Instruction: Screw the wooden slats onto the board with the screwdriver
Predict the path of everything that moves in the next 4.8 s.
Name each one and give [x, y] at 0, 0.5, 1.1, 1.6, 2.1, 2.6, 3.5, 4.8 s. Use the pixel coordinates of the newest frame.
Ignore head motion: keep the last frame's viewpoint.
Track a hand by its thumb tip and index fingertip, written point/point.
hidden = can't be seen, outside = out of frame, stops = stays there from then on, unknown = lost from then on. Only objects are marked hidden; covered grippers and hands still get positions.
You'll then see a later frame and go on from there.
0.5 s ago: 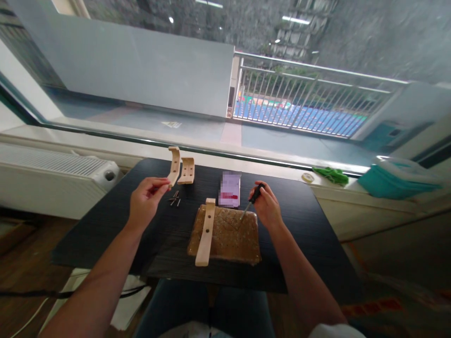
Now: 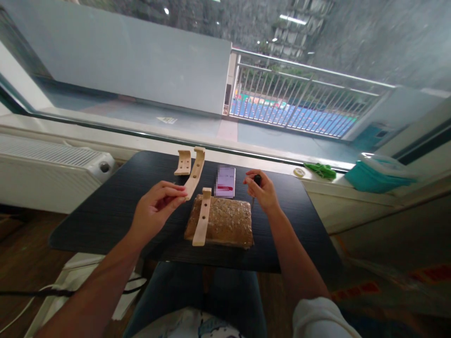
black-handled screwdriver: [256, 183] [241, 177] [239, 183] [234, 189] [231, 193] stops
curved wooden slat: [196, 174] [215, 189] [220, 206] [218, 213] [216, 217] [216, 217] stops
left hand: [185, 198]/[185, 197] [199, 215]/[202, 215] [209, 232]/[216, 224] [210, 245]/[219, 229] [206, 230]/[217, 224] [204, 227]/[217, 226] [206, 226]/[217, 225] [206, 224]/[216, 224]
right hand: [246, 179]/[248, 175] [226, 176]/[226, 166] [229, 182]/[228, 180] [226, 189]/[223, 188] [224, 193]/[220, 191] stops

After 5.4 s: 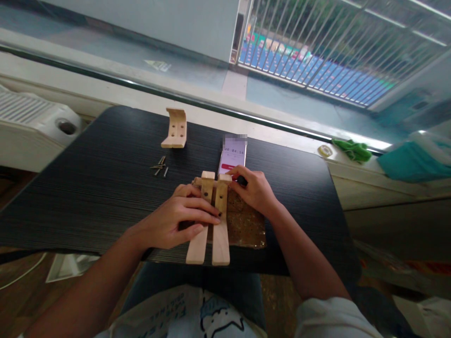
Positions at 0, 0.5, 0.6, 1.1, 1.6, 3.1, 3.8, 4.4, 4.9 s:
black-handled screwdriver: [241, 180] [241, 181] [241, 181] [241, 181] [240, 181] [241, 181] [241, 181] [246, 179] [264, 176]
left hand: [206, 227]/[219, 225] [205, 226]/[220, 225] [205, 226]/[220, 225] [205, 225]/[220, 225] [205, 224]/[220, 225] [204, 225]/[220, 224] [193, 203]/[207, 204] [177, 184]/[180, 192] [120, 151]/[121, 147]
right hand: [229, 181]/[226, 176] [229, 182]/[225, 176] [228, 182]/[225, 177] [228, 182]/[225, 176] [228, 182]/[225, 175] [229, 181]/[225, 175] [229, 183]/[225, 175] [232, 183]/[228, 171] [250, 174]/[244, 162]

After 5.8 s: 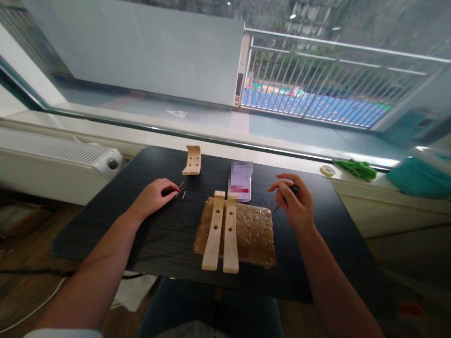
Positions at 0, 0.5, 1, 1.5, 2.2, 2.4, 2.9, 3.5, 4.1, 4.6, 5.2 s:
small metal screw: [178, 193] [177, 192] [173, 180] [171, 180] [170, 180] [167, 179] [173, 178] [219, 209] [230, 210] stops
left hand: [177, 192]/[177, 192] [177, 189]/[176, 190] [172, 183]/[175, 178] [170, 181]/[169, 180] [169, 181]/[169, 179] [167, 179]/[166, 178] [172, 178]/[173, 177] [218, 207]/[218, 205] [228, 210]/[229, 209] stops

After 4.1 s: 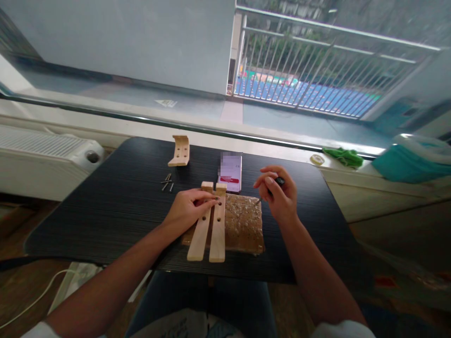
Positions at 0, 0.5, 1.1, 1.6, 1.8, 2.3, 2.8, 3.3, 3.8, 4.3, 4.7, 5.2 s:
black-handled screwdriver: [275, 186] [274, 184] [274, 184] [275, 185] [269, 187] [258, 189] [227, 185] [224, 186] [223, 184] stops
right hand: [265, 177]/[262, 173] [266, 177]/[264, 171] [267, 177]/[264, 172] [266, 177]/[264, 172] [272, 177]/[268, 173] [267, 170]/[260, 168] [230, 175]/[229, 170] [225, 177]/[221, 172] [231, 177]/[214, 162] [229, 181]/[219, 166] [227, 183]/[215, 171] [225, 183]/[219, 170]

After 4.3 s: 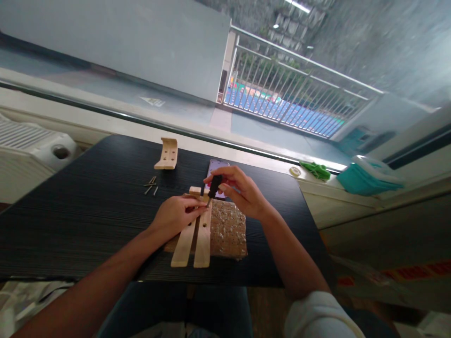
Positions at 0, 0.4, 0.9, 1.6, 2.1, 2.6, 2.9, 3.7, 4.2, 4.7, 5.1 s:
right hand: [219, 188]/[210, 174] [218, 190]/[207, 178] [215, 190]/[210, 177] [211, 193]/[215, 177] [215, 193]/[209, 179] [218, 192]/[213, 177] [217, 192]/[214, 176] [215, 193]/[213, 180] [218, 191]/[215, 178] stops

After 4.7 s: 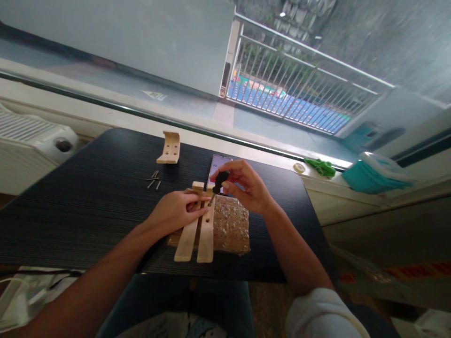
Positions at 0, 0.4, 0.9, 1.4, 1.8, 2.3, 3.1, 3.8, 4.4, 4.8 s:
small metal screw: [209, 205] [208, 206] [207, 206] [208, 206] [207, 206] [206, 204] [198, 205] stops

